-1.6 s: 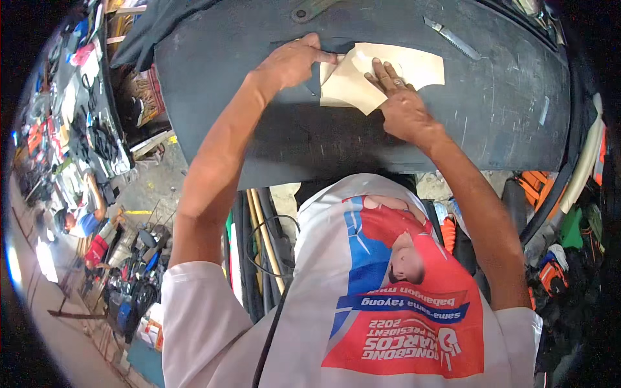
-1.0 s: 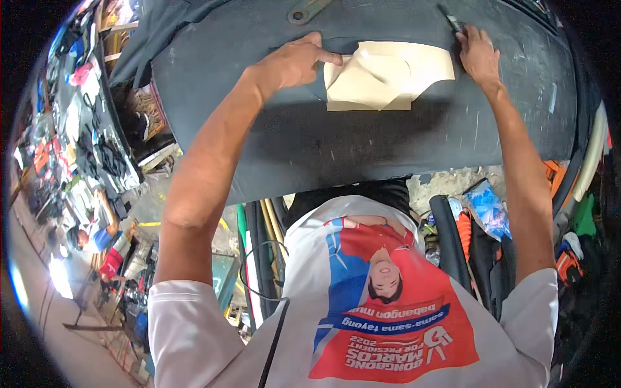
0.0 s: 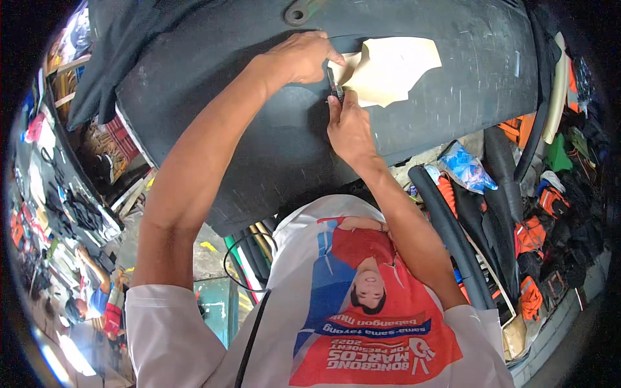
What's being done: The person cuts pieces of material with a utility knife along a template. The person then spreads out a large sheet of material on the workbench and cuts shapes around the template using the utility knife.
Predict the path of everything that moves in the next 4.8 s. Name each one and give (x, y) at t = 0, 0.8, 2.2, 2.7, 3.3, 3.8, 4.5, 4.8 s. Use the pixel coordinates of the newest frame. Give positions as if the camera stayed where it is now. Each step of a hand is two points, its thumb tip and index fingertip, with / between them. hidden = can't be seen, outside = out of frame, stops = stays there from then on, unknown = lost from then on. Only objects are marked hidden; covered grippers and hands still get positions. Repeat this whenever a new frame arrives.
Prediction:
utility knife: (335, 87) (334, 87) (336, 89) (337, 95) (383, 136) (415, 65) (415, 94) (398, 77)
cream paper template: (386, 69) (386, 69) (386, 69) (386, 69) (386, 69) (385, 74) (381, 68) (373, 66)
long shaped dark material piece: (344, 45) (344, 45) (344, 45) (344, 45) (344, 45) (341, 52) (316, 51) (308, 57)
left hand: (313, 65)/(341, 59) (314, 64)/(342, 58) (313, 64)/(340, 59) (311, 65)/(339, 59) (307, 72)/(332, 60) (311, 77)/(335, 57) (308, 77)/(322, 43) (317, 80)/(319, 37)
right hand: (333, 99)/(343, 99) (331, 97)/(341, 97) (336, 101)/(345, 99) (337, 104)/(345, 102) (374, 138)/(386, 133) (404, 69)/(412, 50) (399, 100)/(402, 95) (378, 86)/(389, 83)

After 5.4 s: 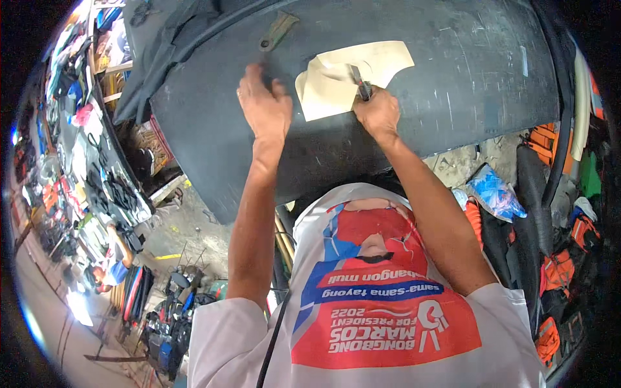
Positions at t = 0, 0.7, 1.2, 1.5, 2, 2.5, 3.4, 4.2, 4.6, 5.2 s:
long shaped dark material piece: (278, 70) (293, 53) (293, 53) (293, 53) (293, 53) (270, 69) (270, 94) (275, 83) (267, 72) (271, 65)
left hand: (292, 78)/(268, 59) (294, 72)/(281, 66) (328, 64)/(319, 51) (327, 63)/(325, 53) (293, 83)/(298, 59) (285, 102)/(290, 85) (293, 99)/(257, 89) (289, 96)/(289, 98) (283, 88)/(282, 90) (273, 86)/(263, 81)

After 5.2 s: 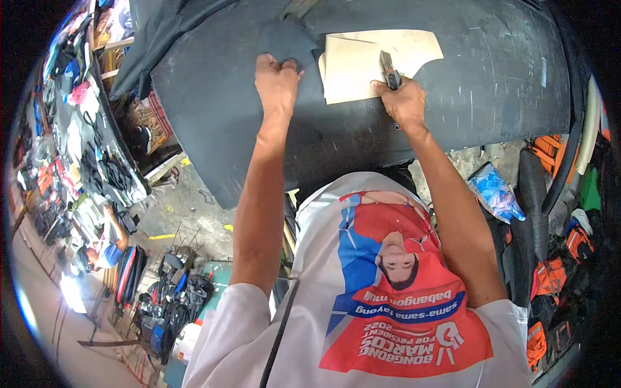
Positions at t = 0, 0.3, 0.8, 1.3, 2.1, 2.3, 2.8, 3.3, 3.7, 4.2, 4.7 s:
utility knife: (391, 76) (392, 76) (393, 75) (393, 84) (327, 116) (328, 117) (410, 100) (404, 37) (383, 34) (405, 41) (482, 16)
cream paper template: (369, 63) (370, 62) (371, 63) (372, 63) (372, 63) (372, 63) (372, 63) (376, 70) (375, 71) (390, 78) (457, 35)
long shaped dark material piece: (289, 41) (280, 54) (292, 47) (276, 57) (281, 56) (276, 54) (314, 41) (317, 37) (346, 60) stops
left hand: (290, 63)/(279, 57) (285, 78)/(245, 62) (285, 69)/(274, 46) (281, 84)/(286, 72) (285, 79)/(289, 66) (285, 75)/(286, 64) (305, 40)/(308, 31) (319, 69)/(306, 48) (349, 92)/(312, 87) (345, 84)/(318, 88) (343, 96)/(319, 74)
right hand: (374, 83)/(388, 89) (375, 84)/(389, 90) (375, 84)/(390, 89) (373, 83)/(393, 88) (321, 123)/(332, 120) (327, 129)/(338, 123) (395, 105)/(406, 106) (397, 46)/(404, 37) (383, 47)/(383, 26) (408, 52)/(403, 33) (478, 24)/(479, 19)

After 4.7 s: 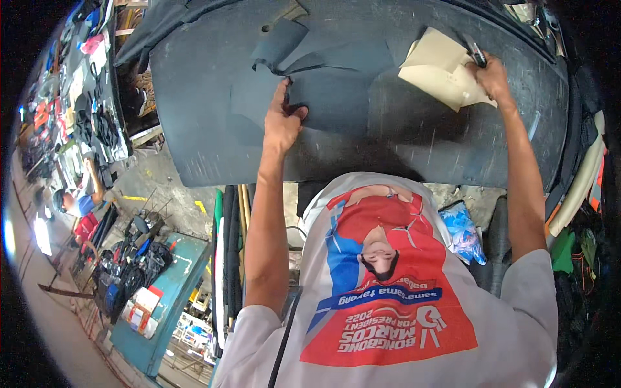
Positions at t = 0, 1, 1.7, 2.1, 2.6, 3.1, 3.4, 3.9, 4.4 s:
utility knife: (477, 55) (389, 92) (376, 103) (385, 89) (328, 120) (319, 113) (338, 111) (372, 96) (358, 80)
cream paper template: (442, 70) (456, 71) stops
small rounded dark material piece: (330, 101) (323, 108) (338, 106) (324, 144) (313, 149) (313, 149) (315, 152) (324, 153) (327, 155)
left hand: (303, 109)/(287, 85) (299, 118)/(293, 116) (308, 116)/(294, 106) (302, 145)/(292, 137) (297, 142)/(285, 124) (296, 144)/(286, 123) (294, 145)/(283, 125) (300, 142)/(299, 129) (301, 144)/(299, 131)
right hand: (470, 63)/(473, 58) (377, 98)/(386, 91) (364, 111)/(375, 104) (368, 99)/(379, 95) (335, 125)/(339, 118) (340, 117)/(338, 112) (354, 118)/(354, 111) (364, 104)/(375, 92) (355, 93)/(366, 79)

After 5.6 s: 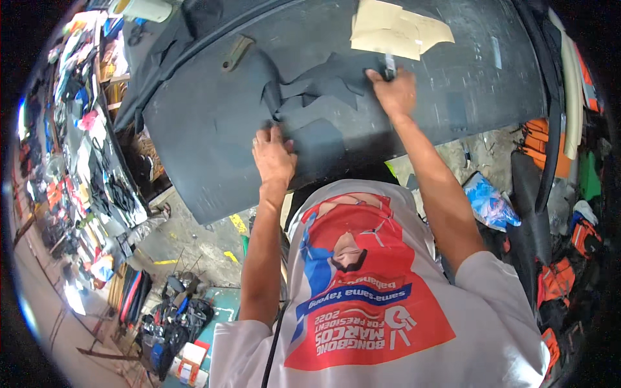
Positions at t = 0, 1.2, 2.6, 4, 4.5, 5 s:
utility knife: (390, 68) (353, 66) outside (464, 34) (355, 112) (324, 120)
long shaped dark material piece: (315, 82) (305, 69) (307, 28) (289, 54) (278, 148) (193, 174)
small rounded dark material piece: (317, 145) (317, 145) (317, 145) (317, 145) (309, 148) (303, 150)
left hand: (287, 141)/(280, 128) (291, 100)/(284, 88) (319, 68)/(301, 35) (255, 97)/(258, 86) (256, 171)/(253, 173) (185, 168)/(184, 160)
right hand: (377, 73)/(396, 72) (336, 78)/(342, 71) (324, 14)/outside outside (332, 126)/(343, 114) (324, 140)/(329, 115)

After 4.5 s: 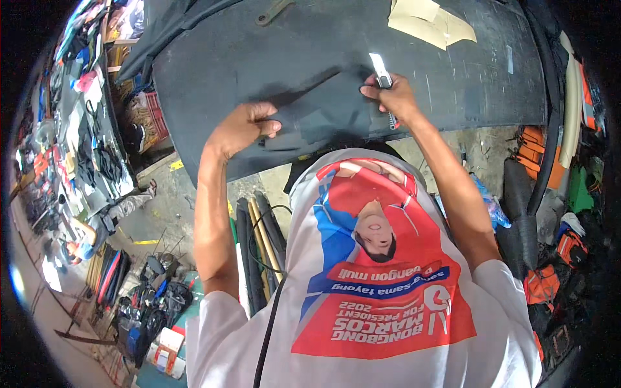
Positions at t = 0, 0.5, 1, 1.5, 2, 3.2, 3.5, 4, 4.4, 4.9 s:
utility knife: (385, 83) (349, 89) (365, 98) (430, 99) (504, 104) (473, 39) (495, 49) (483, 51) (428, 4) (415, 8)
cream paper template: (430, 21) (430, 21) (430, 21) (430, 21) (430, 21) (430, 21) (430, 21) (430, 21) outside (407, 15)
long shaped dark material piece: (315, 97) (210, 116) (231, 95) (349, 64) (482, 82) (437, 35) (476, 59) (414, 7) (399, 11) (382, 2)
small rounded dark material piece: (332, 106) (325, 115) (328, 114) (392, 130) (498, 131) (450, 46) (492, 69) (423, 14) (412, 16) (389, 6)
left hand: (281, 123)/(276, 126) (200, 110)/(200, 103) (226, 85)/(231, 62) (330, 66)/(342, 57) (480, 78)/(482, 64) (429, 33)/(432, 14) (476, 61)/(477, 46) (402, 7)/outside (385, 10)/(393, 4) outside
right hand: (362, 92)/(371, 85) (347, 109)/(354, 85) (359, 108)/(364, 95) (405, 110)/(407, 102) (487, 110)/(490, 105) (460, 26)/(456, 28) (481, 47)/(478, 48) (473, 44)/(470, 44) (422, 3)/(426, 1) (415, 12)/(418, 7)

